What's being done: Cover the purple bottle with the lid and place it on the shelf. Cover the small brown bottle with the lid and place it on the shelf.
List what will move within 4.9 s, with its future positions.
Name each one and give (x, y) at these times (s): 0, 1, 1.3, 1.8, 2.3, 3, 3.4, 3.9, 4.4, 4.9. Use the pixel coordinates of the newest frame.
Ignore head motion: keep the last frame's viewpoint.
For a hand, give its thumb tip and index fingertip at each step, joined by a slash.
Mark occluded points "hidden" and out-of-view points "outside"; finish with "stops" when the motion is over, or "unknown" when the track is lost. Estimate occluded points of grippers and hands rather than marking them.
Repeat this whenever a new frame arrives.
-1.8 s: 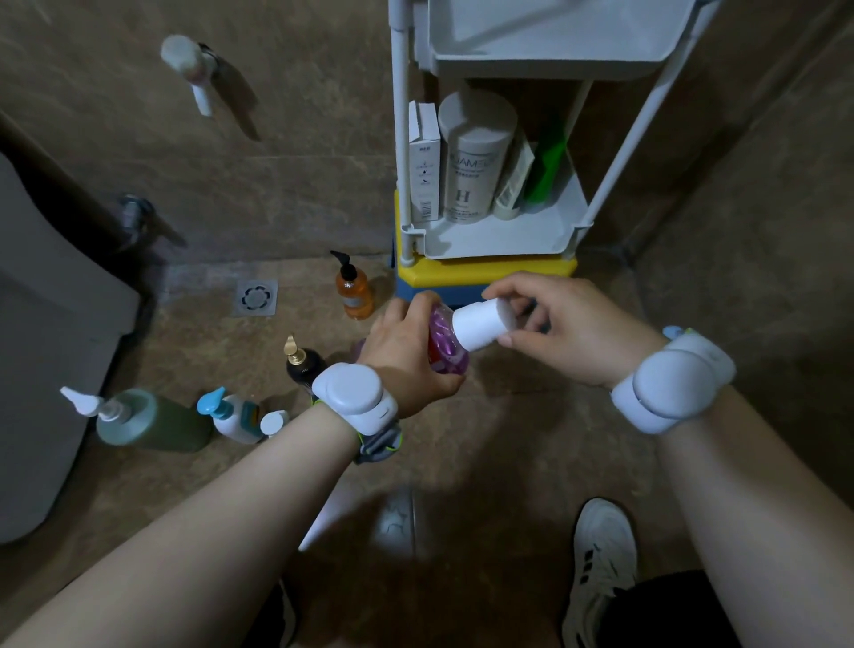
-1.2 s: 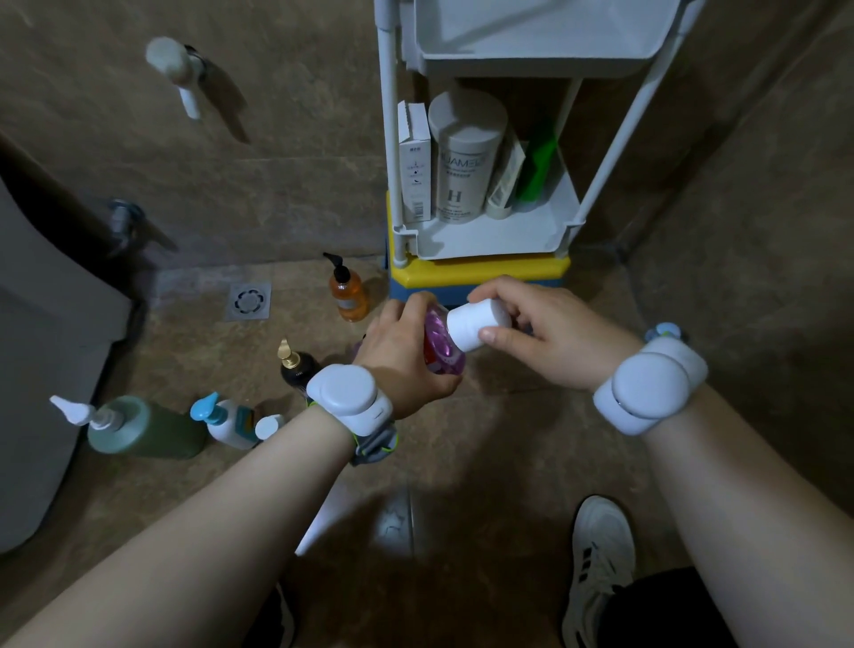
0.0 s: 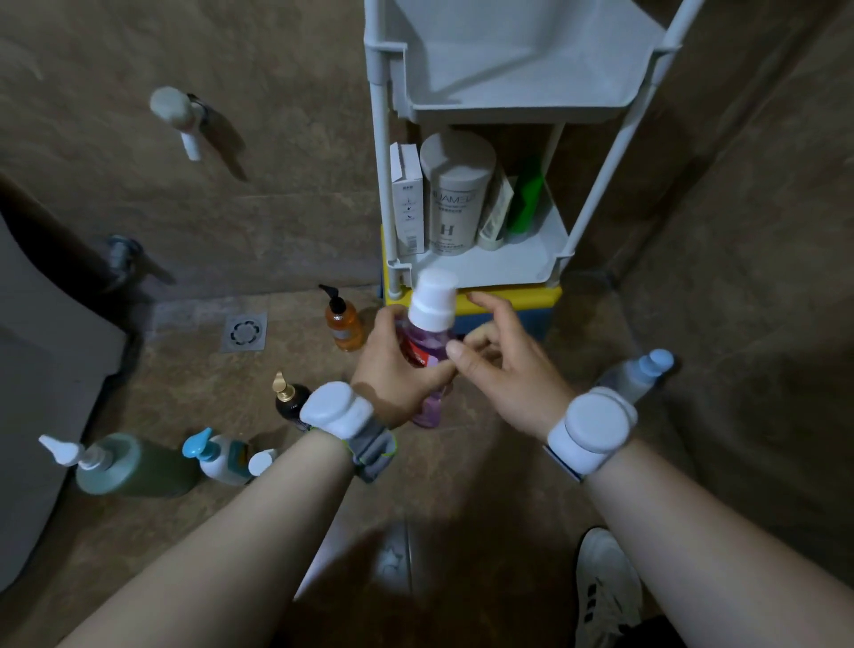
purple mouthwash bottle: (426, 367) (433, 237) (419, 243) stops
white mouthwash cap: (434, 301) (436, 189) (421, 197) stops
small brown bottle: hidden (343, 436) (343, 436) (343, 436) (343, 436) (343, 436) (343, 436) (340, 440) (391, 417) (429, 413)
clear plastic cap: hidden (430, 372) (430, 372) (430, 372) (430, 372) (423, 390) (404, 417) (388, 431) (424, 403) (465, 408)
left hand: (470, 360)/(422, 317) (396, 249)/(382, 219) (398, 252)/(389, 222) (374, 311)/(361, 284) (399, 407)/(385, 388) (411, 427)/(394, 405) (390, 460)/(377, 449) (361, 444)/(339, 434) (416, 429)/(397, 399) (440, 419)/(430, 349)
right hand: (447, 344)/(460, 296) (433, 246)/(442, 224) (415, 253)/(425, 234) (453, 277)/(459, 259) (443, 401)/(447, 383) (432, 401)/(423, 378) (402, 430)/(411, 417) (383, 453)/(400, 434) (410, 425)/(416, 387) (454, 404)/(449, 334)

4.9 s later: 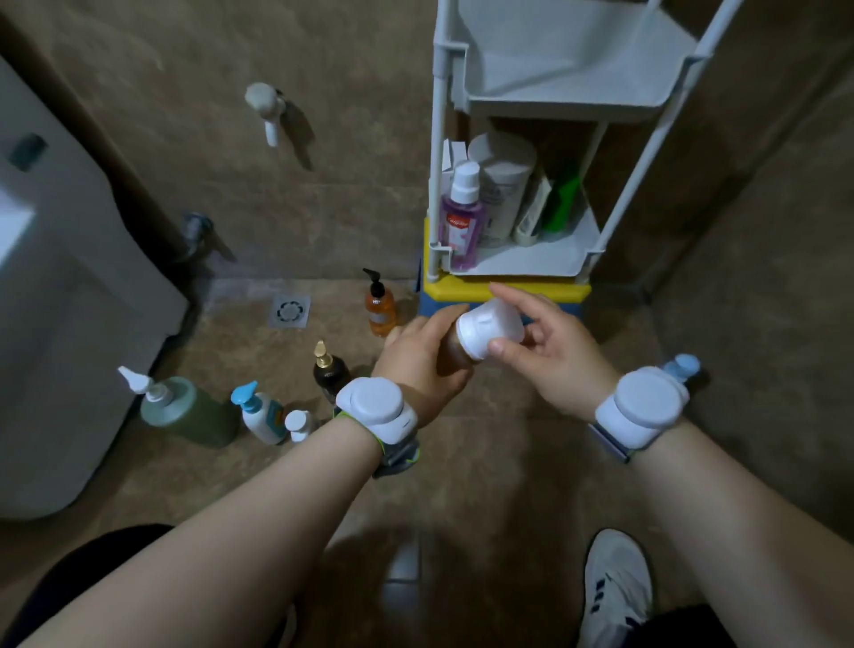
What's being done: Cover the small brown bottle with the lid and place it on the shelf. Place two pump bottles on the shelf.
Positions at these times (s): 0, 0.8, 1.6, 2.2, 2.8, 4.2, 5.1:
small brown bottle: (462, 343) (448, 344) (471, 314) (506, 295) (502, 237) (493, 247) (493, 247)
clear plastic cap: (495, 323) (483, 328) (495, 286) (531, 257) (514, 209) (501, 212) (501, 212)
left hand: (468, 368)/(465, 306) (463, 373)/(462, 315) (489, 353)/(466, 311) (509, 342)/(486, 285) (453, 252)/(429, 221) (355, 375)/(328, 368) (353, 373)/(329, 364)
right hand: (483, 340)/(485, 279) (484, 343)/(476, 299) (468, 336)/(482, 297) (484, 303)/(508, 271) (491, 244)/(516, 210) (409, 384)/(423, 348) (390, 379)/(397, 356)

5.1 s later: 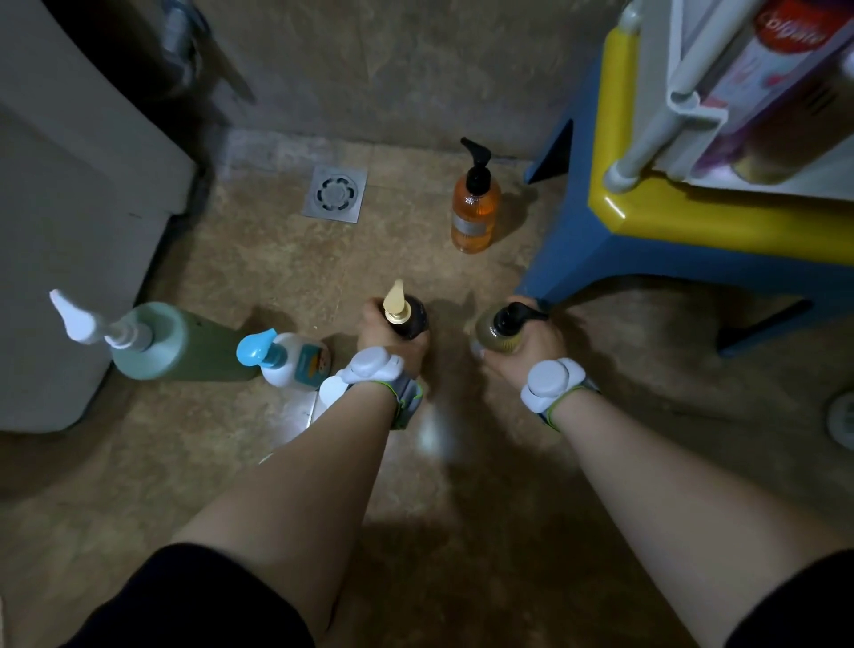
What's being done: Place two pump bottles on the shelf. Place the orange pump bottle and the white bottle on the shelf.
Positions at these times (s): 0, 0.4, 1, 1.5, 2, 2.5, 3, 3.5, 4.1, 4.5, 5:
dark bottle with gold pump: (406, 318) (457, 337) hidden hidden hidden hidden hidden hidden hidden hidden hidden
clear yellowish bottle with black pump: (496, 333) (555, 361) hidden hidden hidden hidden hidden hidden hidden hidden hidden
left hand: (426, 328)/(388, 306) (485, 362)/(439, 312) unknown
right hand: (481, 345)/(497, 308) (534, 382)/(558, 326) unknown

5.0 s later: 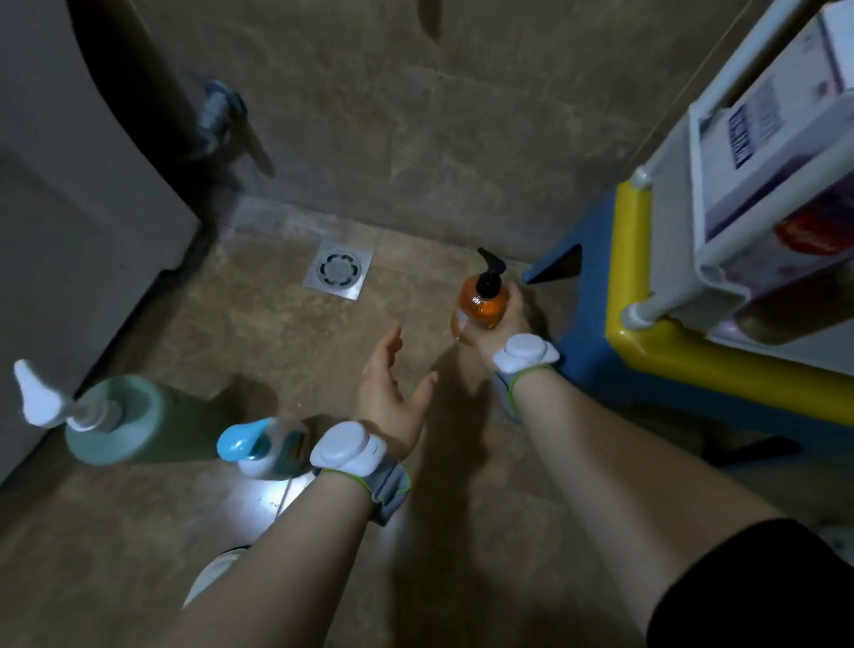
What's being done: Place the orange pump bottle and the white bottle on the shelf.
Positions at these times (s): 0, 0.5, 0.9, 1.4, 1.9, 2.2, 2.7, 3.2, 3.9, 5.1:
orange pump bottle: (480, 306) (472, 326) (446, 414) (417, 446) (489, 467) (720, 542) hidden hidden hidden hidden
small white bottle: hidden hidden (328, 489) (326, 492) (399, 462) (588, 493) hidden hidden hidden hidden
left hand: (432, 373)/(394, 324) (404, 397)/(372, 348) (360, 479)/(323, 443) (348, 484)/(327, 469) (430, 462)/(384, 451) (618, 498)/(564, 402) unknown
right hand: (458, 321)/(495, 290) (457, 335)/(476, 301) (425, 432)/(450, 391) (397, 472)/(418, 411) (461, 492)/(505, 413) (705, 606)/(798, 423) unknown

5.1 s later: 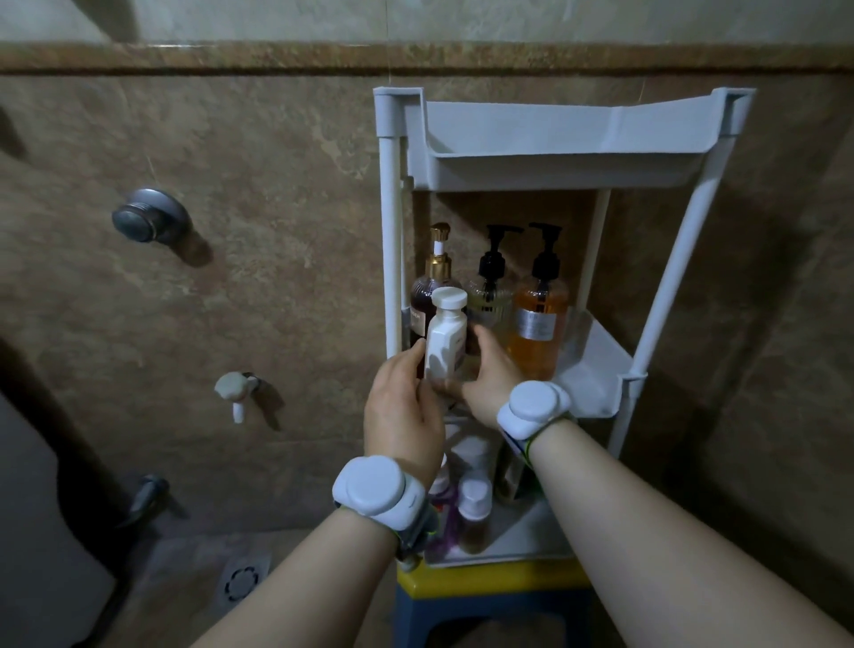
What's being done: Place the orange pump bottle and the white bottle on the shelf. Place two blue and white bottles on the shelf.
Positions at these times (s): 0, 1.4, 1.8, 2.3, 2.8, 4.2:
left hand: (416, 380)/(418, 338) outside outside outside outside outside
right hand: (431, 378)/(461, 319) outside outside outside outside outside

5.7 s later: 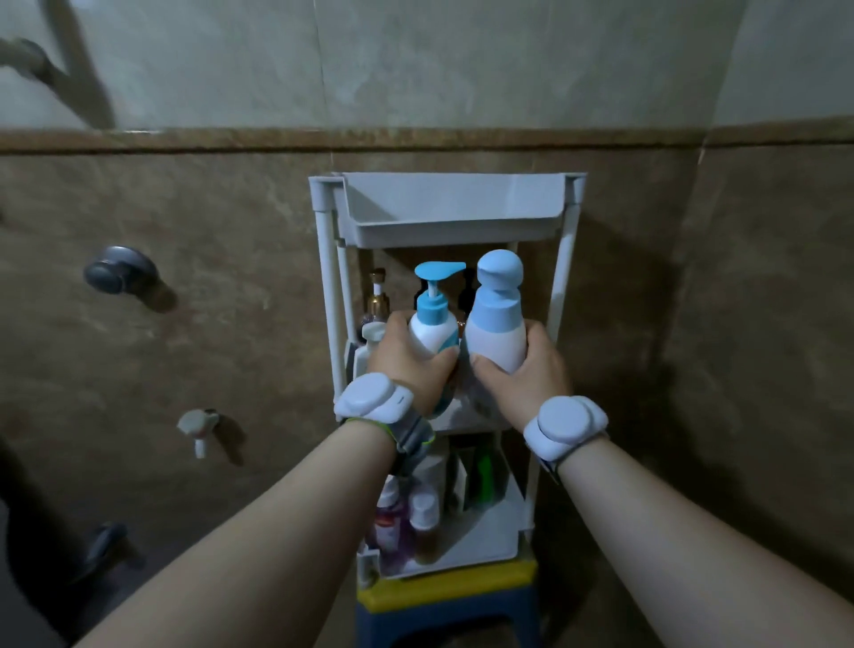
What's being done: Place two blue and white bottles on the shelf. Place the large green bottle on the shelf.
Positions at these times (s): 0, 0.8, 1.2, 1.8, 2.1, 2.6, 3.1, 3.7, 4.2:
white bottle with teal pump: (434, 347) (435, 356) (435, 369) stops
white bottle with pale blue top: (495, 345) (481, 351) (479, 369) stops
large green pump bottle: outside outside outside outside outside outside outside (201, 600) (316, 250)
left hand: (454, 343)/(420, 315) (454, 360)/(418, 323) (447, 374)/(412, 315) outside/(79, 598) outside outside outside (104, 469)/(137, 509) (234, 262)/(232, 253)
right hand: (471, 356)/(502, 330) (466, 354)/(504, 315) (456, 375)/(492, 316) outside/(190, 566) outside outside outside outside/(211, 536) (251, 245)/(322, 197)

